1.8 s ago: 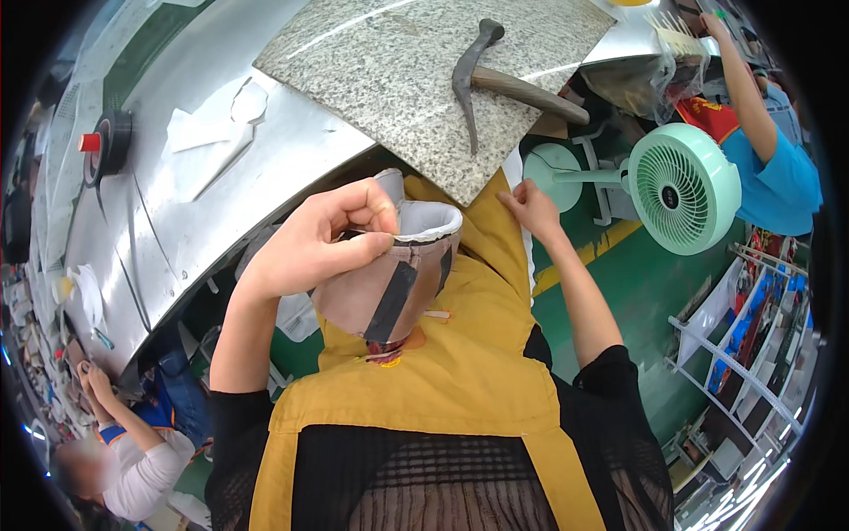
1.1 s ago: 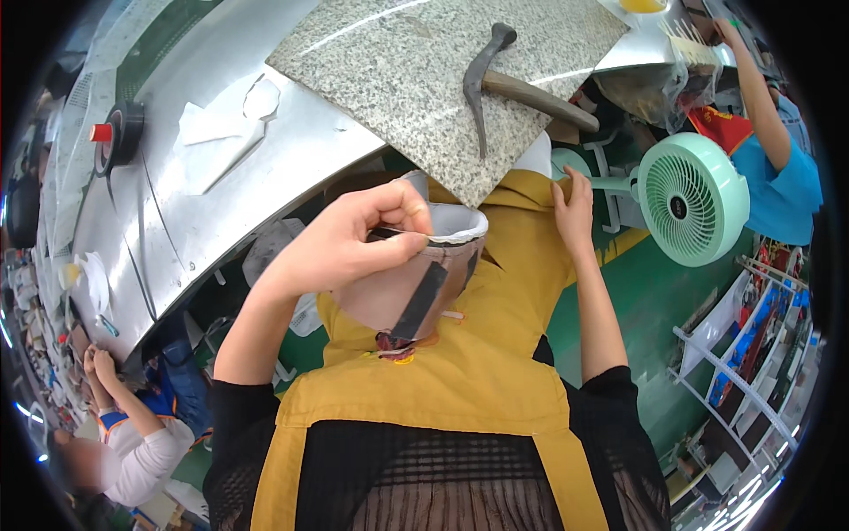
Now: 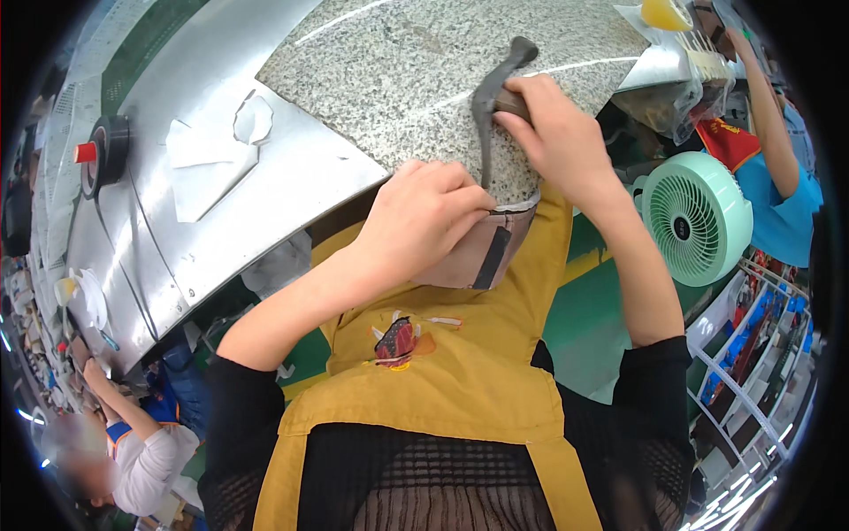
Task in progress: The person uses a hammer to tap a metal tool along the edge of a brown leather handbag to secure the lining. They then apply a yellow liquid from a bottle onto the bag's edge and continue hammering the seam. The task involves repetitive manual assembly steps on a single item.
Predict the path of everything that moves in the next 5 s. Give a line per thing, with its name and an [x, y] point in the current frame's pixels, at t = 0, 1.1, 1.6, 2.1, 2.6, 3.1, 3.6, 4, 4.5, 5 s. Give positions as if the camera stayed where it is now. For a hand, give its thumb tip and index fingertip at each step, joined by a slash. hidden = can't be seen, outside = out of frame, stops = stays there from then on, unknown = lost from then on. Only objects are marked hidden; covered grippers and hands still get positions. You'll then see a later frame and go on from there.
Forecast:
brown leather piece with white lining: [478, 244] [470, 257] [466, 256] [462, 256] [458, 259] [457, 257] [455, 259] [470, 260] stops
cobbler's hammer with wooden handle: [517, 108] [558, 251] [555, 251] [538, 259] [542, 258] [554, 246] [532, 263] [597, 245] [563, 257] [566, 253]
left hand: [474, 213]/[479, 209] [453, 224]/[469, 214] [444, 227]/[462, 214] [445, 223]/[462, 212] [437, 233]/[457, 220] [442, 223]/[454, 218] [445, 223]/[452, 217] [481, 215]/[487, 207] [459, 226]/[478, 215] [454, 220]/[469, 213]
right hand: [508, 118]/[520, 91] [549, 263]/[530, 216] [546, 259]/[529, 218] [531, 257]/[522, 221] [533, 255]/[524, 220] [535, 257]/[527, 225] [526, 260]/[512, 225] [569, 249]/[561, 231] [555, 245]/[548, 223] [551, 254]/[537, 222]

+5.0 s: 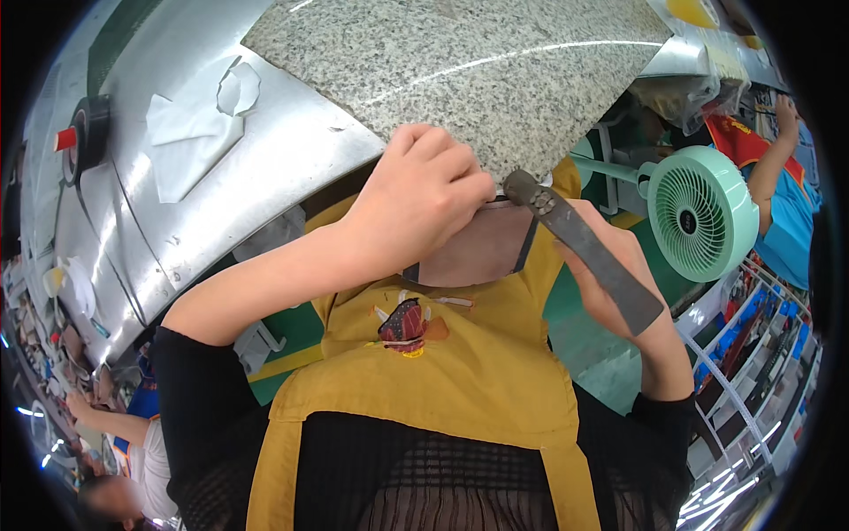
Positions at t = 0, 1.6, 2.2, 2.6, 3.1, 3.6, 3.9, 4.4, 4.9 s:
brown leather piece with white lining: [475, 242] [471, 245] [475, 251] [486, 257] [485, 251] [482, 253] [479, 253] [472, 251] [471, 248]
cobbler's hammer with wooden handle: [584, 247] [608, 229] [620, 240] [626, 237] [617, 235] [581, 250] [579, 259] [589, 244] [592, 245]
left hand: [461, 199]/[478, 192] [463, 207]/[468, 202] [463, 217]/[464, 210] [482, 207]/[485, 197] [458, 225]/[482, 204] [460, 228]/[484, 207] [459, 218]/[481, 206] [455, 221]/[478, 207] [453, 213]/[472, 206]
right hand: [565, 245]/[553, 209] [573, 236]/[561, 216] [588, 239]/[580, 228] [599, 237]/[587, 224] [581, 243]/[570, 204] [563, 238]/[555, 218] [568, 246]/[561, 227] [562, 245]/[549, 220] [558, 244]/[550, 215]

